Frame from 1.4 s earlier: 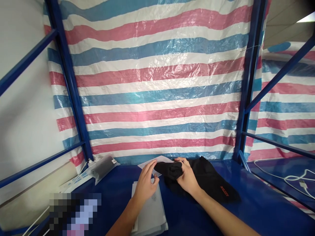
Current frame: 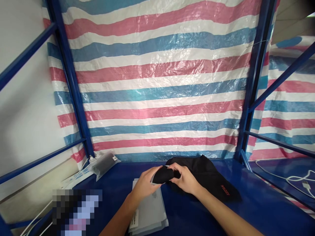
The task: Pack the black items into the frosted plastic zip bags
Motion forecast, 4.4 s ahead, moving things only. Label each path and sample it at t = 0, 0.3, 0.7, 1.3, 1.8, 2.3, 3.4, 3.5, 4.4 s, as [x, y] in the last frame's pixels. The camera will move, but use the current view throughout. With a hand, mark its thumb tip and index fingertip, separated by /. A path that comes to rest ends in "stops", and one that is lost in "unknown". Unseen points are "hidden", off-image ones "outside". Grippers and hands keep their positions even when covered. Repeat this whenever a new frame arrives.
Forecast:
black fabric balaclava: [164, 174] [167, 176] [166, 176] [164, 175] [161, 175] [163, 175] [157, 173] stops
frosted plastic zip bag: [157, 177] [160, 176] [159, 176] [159, 169] [158, 175] [159, 174] [161, 171] [162, 169] [162, 174]
left hand: [163, 181]/[164, 167] [164, 184]/[164, 166] [165, 185]/[162, 164] [164, 182]/[165, 166] [162, 182]/[164, 165] [163, 182]/[165, 168] [157, 177]/[162, 171] [157, 175]/[161, 172] [165, 168]/[167, 171]
right hand: [171, 179]/[168, 172] [170, 183]/[173, 176] [170, 182]/[169, 176] [166, 175]/[162, 169] [166, 179]/[162, 168] [169, 177]/[162, 169] [166, 170]/[163, 171] [166, 172]/[163, 172] [166, 169]/[166, 172]

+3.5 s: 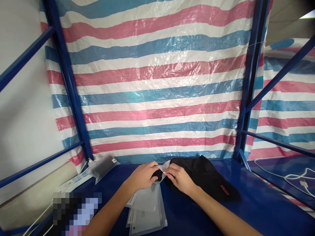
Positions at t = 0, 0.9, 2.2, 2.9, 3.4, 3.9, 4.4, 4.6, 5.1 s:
black fabric balaclava: [157, 175] [158, 175] [160, 178] [149, 174] [107, 171] hidden hidden hidden hidden
frosted plastic zip bag: [162, 171] [162, 176] [161, 178] [151, 174] [107, 170] stops
black fabric balaclava: [206, 176] [206, 176] [206, 176] [206, 176] [206, 176] [206, 176] [206, 176] [197, 176] [198, 171]
frosted plastic zip bag: [145, 199] [145, 199] [145, 199] [145, 199] [145, 199] [145, 191] [137, 183] stops
stack of frosted zip bags: [147, 210] [147, 210] [147, 210] [147, 210] [147, 210] [146, 203] [136, 189] stops
left hand: [157, 177]/[161, 174] [165, 170]/[166, 173] [159, 173]/[161, 174] [137, 164]/[138, 165] [95, 170]/[95, 167] [171, 223]/[167, 198] [157, 196]/[162, 180] [174, 192]/[181, 184] [172, 164]/[176, 161]
right hand: [166, 173]/[162, 174] [166, 171]/[165, 174] [168, 173]/[165, 174] [174, 166]/[170, 161] [171, 173]/[170, 172] [172, 189]/[171, 177] [172, 176]/[168, 176] [184, 179]/[181, 175] [226, 180]/[219, 176]

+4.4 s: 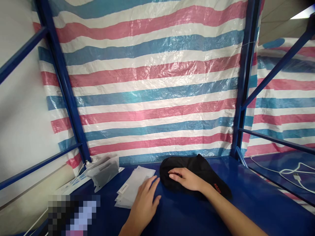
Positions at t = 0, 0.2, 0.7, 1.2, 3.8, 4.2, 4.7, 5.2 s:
black fabric balaclava: [198, 174] [194, 173] [195, 169] [186, 191] [187, 213] [175, 212] [177, 217] [179, 220]
left hand: [157, 196]/[161, 180] [173, 191]/[180, 183] [171, 163]/[174, 160] [163, 158]/[164, 157] outside/[192, 200] unknown
right hand: [170, 175]/[167, 175] [182, 177]/[179, 174] [223, 177]/[217, 173] [210, 157]/[210, 158] unknown

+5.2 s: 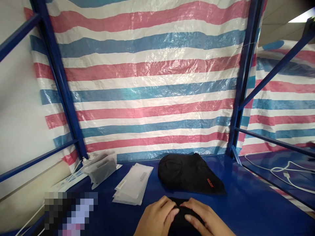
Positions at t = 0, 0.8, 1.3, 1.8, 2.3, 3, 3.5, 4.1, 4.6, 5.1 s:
black fabric balaclava: [180, 216] [181, 217] [177, 166] [176, 170] [177, 170] [178, 169] [174, 167] [170, 168] [166, 171] [165, 168]
frosted plastic zip bag: [134, 181] [134, 181] [139, 177] [152, 161] [160, 154] [161, 153] [163, 160] [160, 167] [165, 171] [165, 166]
left hand: [174, 209]/[179, 213] [176, 201]/[175, 196] [144, 177]/[139, 183] [143, 167]/[147, 163] [160, 173]/[171, 159] [155, 170]/[165, 158] [161, 172]/[165, 159] [158, 171]/[163, 161] [165, 174]/[172, 173] [165, 172]/[169, 168]
right hand: [187, 219]/[179, 207] [189, 227]/[182, 205] [180, 165]/[181, 163] [179, 169]/[178, 164] [177, 161]/[179, 164] [180, 159]/[176, 160] [178, 159]/[178, 163] [177, 173]/[169, 163] [175, 171]/[171, 166] [175, 166]/[169, 163]

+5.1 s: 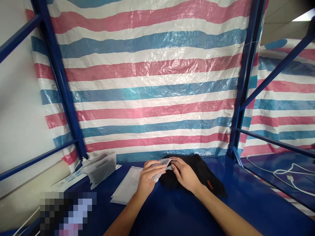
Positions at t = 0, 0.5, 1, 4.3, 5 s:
frosted plastic zip bag: [161, 168] [165, 173] [165, 172] [109, 169] [109, 169]
black fabric balaclava: [199, 172] [199, 172] [199, 172] [175, 233] [176, 228]
left hand: [164, 173]/[168, 169] [160, 169]/[160, 167] [155, 166]/[155, 169] [137, 229]/[145, 222] [145, 222]/[147, 220]
right hand: [174, 167]/[168, 164] [175, 169]/[171, 162] [178, 165]/[172, 164] [218, 232]/[214, 225] [207, 214]/[203, 207]

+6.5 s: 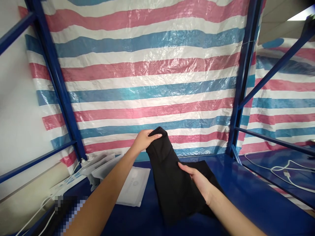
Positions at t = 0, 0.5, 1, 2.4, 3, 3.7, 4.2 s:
black fabric balaclava: [172, 180] [174, 181] [173, 201] [175, 210] [177, 161] [180, 156] [177, 174]
frosted plastic zip bag: [134, 186] [134, 186] [134, 186] [134, 186] [145, 167] [165, 151] [170, 150]
left hand: [162, 134]/[160, 138] [180, 199]/[184, 185] [168, 220]/[177, 202] [151, 184]/[150, 186] [138, 174]/[142, 172] [155, 165]/[165, 156] [160, 175]/[172, 157]
right hand: [178, 165]/[171, 175] [185, 163]/[168, 173] [181, 187]/[176, 186] [174, 208]/[175, 204] [178, 163]/[181, 161] [179, 161]/[180, 157] [180, 169]/[175, 165]

